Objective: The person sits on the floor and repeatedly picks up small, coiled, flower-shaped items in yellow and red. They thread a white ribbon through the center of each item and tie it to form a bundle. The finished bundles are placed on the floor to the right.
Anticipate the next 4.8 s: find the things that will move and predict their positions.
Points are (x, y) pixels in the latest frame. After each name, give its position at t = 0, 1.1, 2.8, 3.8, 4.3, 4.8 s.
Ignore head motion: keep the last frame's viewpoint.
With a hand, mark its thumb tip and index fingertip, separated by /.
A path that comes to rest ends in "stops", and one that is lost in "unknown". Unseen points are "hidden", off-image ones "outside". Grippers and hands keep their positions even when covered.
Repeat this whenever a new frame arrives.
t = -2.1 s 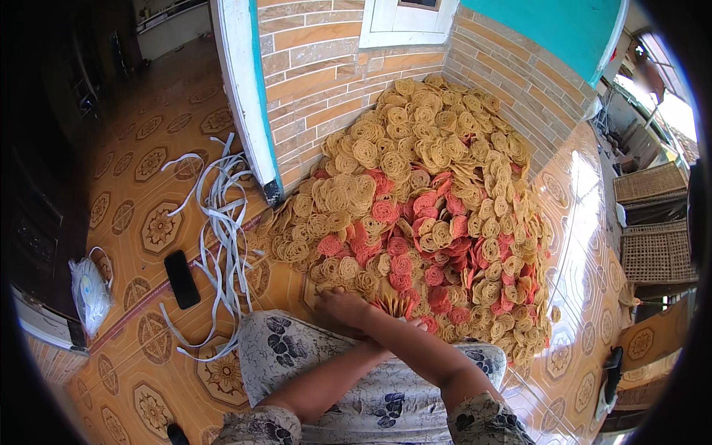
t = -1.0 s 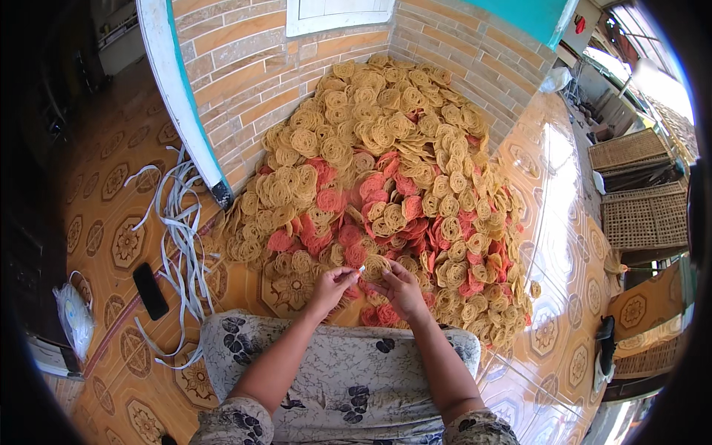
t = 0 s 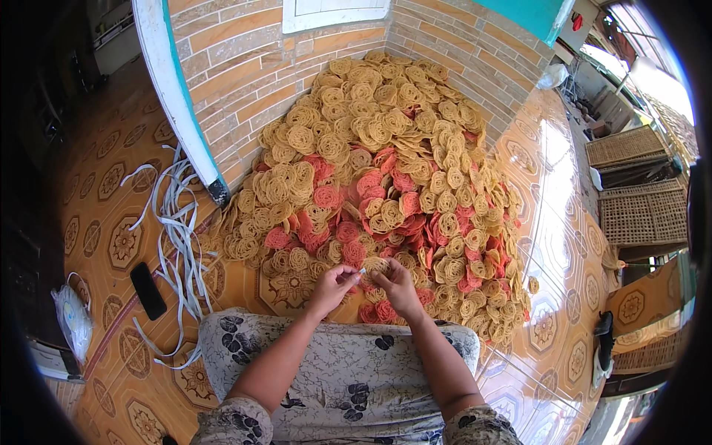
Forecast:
yellow coiled cracker: hidden hidden hidden (384, 264) (372, 263) (368, 267)
right hand: (374, 271)/(374, 264) (373, 276)/(376, 266) (376, 277)/(376, 261) (387, 267)/(394, 263) (375, 274)/(382, 271) (374, 275)/(379, 272)

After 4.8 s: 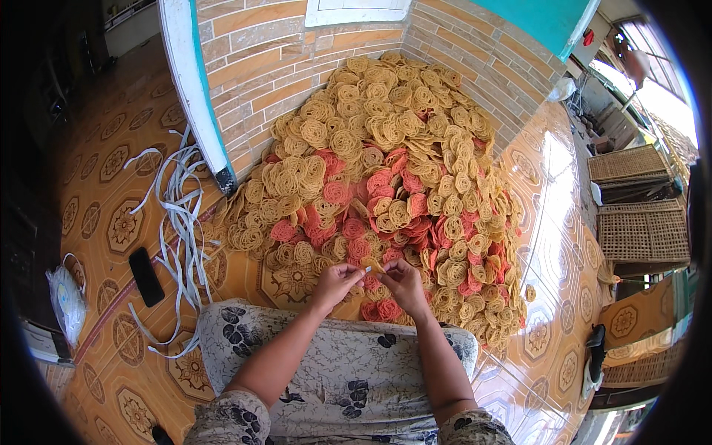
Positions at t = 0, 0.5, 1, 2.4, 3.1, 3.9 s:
right hand: (378, 274)/(383, 271) (384, 268)/(384, 261) (380, 271)/(380, 271) (372, 273)/(369, 262) (380, 274)/(376, 266) (382, 273)/(371, 270)

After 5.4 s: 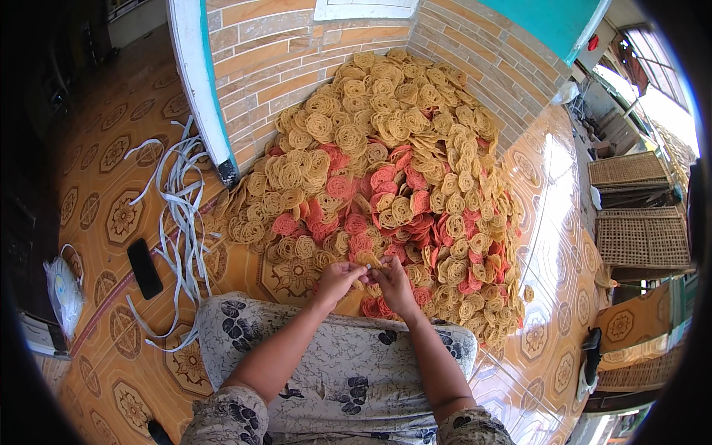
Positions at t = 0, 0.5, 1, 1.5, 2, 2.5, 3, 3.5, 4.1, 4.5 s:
white ribbon strung with coiled crackers: (367, 268) (367, 269) (367, 271) (367, 270) (366, 271) (376, 266) (363, 254) (369, 263) stops
left hand: (364, 268)/(368, 270) (365, 268)/(369, 269) (364, 268)/(369, 269) (364, 267)/(369, 268) (364, 272)/(366, 268) (373, 271)/(373, 255) (360, 259)/(361, 260) (365, 268)/(365, 267) stops
right hand: (374, 271)/(376, 266) (375, 272)/(379, 265) (379, 274)/(379, 267) (377, 274)/(379, 267) (380, 273)/(378, 267) (388, 269)/(388, 265) (377, 293)/(386, 271) (388, 264)/(392, 262) (382, 264)/(386, 263) (378, 268)/(383, 265)

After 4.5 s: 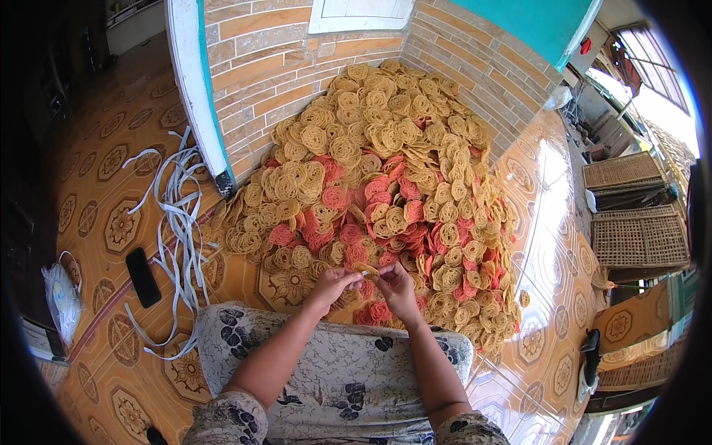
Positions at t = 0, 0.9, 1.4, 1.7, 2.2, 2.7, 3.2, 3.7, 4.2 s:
white ribbon strung with coiled crackers: (363, 274) (363, 277) (366, 278) (372, 278) (368, 276) (365, 273) (360, 277) (367, 281) (351, 258)
yellow coiled cracker: hidden hidden hidden hidden (407, 260) (373, 268) (368, 280) hidden hidden
left hand: (359, 275)/(362, 278) (359, 274)/(365, 277) (364, 281)/(366, 279) (372, 281)/(369, 266) (365, 277)/(364, 276) (361, 275)/(361, 276) (361, 278)/(363, 277) (365, 286)/(364, 277) (350, 266)/(353, 266)
right hand: (373, 276)/(378, 274) (372, 282)/(377, 279) (376, 277)/(377, 269) (378, 278)/(381, 273) (398, 277)/(403, 271) (383, 272)/(386, 273) (377, 279)/(379, 278) (383, 276)/(388, 273) (398, 273)/(405, 275)

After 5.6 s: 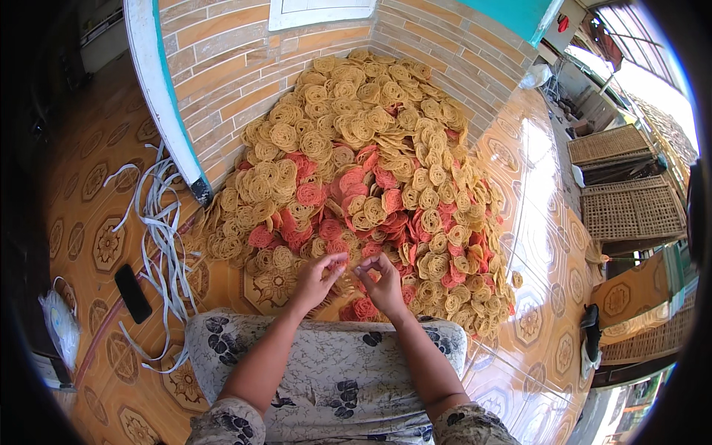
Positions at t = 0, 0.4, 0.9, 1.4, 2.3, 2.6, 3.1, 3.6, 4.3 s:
yellow coiled cracker: hidden (430, 264) (371, 260) (355, 266) hidden hidden hidden hidden hidden
yellow coiled cracker: hidden hidden hidden hidden hidden (419, 251) (386, 251) (357, 262) (359, 267)
right hand: (356, 270)/(364, 265) (430, 274)/(440, 257) (382, 260)/(382, 259) (362, 270)/(366, 266) (361, 271)/(367, 267) (417, 247)/(422, 239) (394, 259)/(394, 262) (362, 274)/(366, 268) (373, 264)/(375, 257)

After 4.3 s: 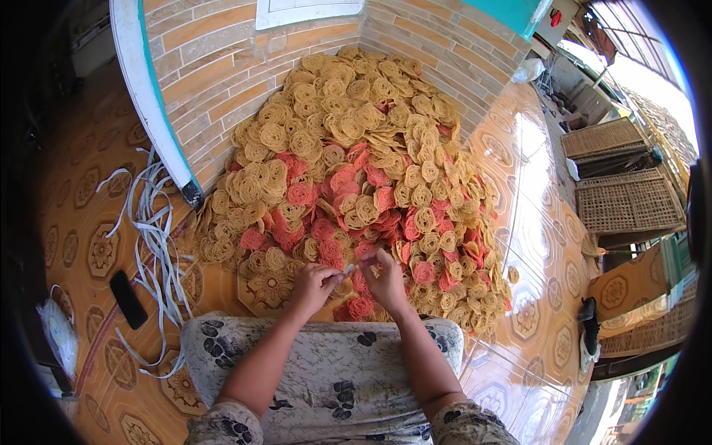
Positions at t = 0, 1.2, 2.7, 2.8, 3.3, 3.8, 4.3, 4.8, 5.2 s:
white ribbon strung with coiled crackers: (346, 270) (339, 272) (327, 257) (330, 259) (328, 258) (330, 262) stops
red coiled cracker: hidden hidden (341, 249) (338, 249) (329, 253) (334, 256) (334, 254) (329, 262) hidden
left hand: (340, 277)/(336, 273) (340, 270)/(340, 264) (322, 261)/(322, 262) (325, 262)/(325, 262) (323, 265)/(326, 264) (328, 267)/(331, 264) (326, 265)/(330, 264) stops
right hand: (367, 263)/(368, 256) (353, 272)/(357, 265) (350, 254)/(350, 251) (348, 253)/(347, 254) (339, 260)/(339, 257) (347, 265)/(343, 262) (340, 262)/(344, 256) stops

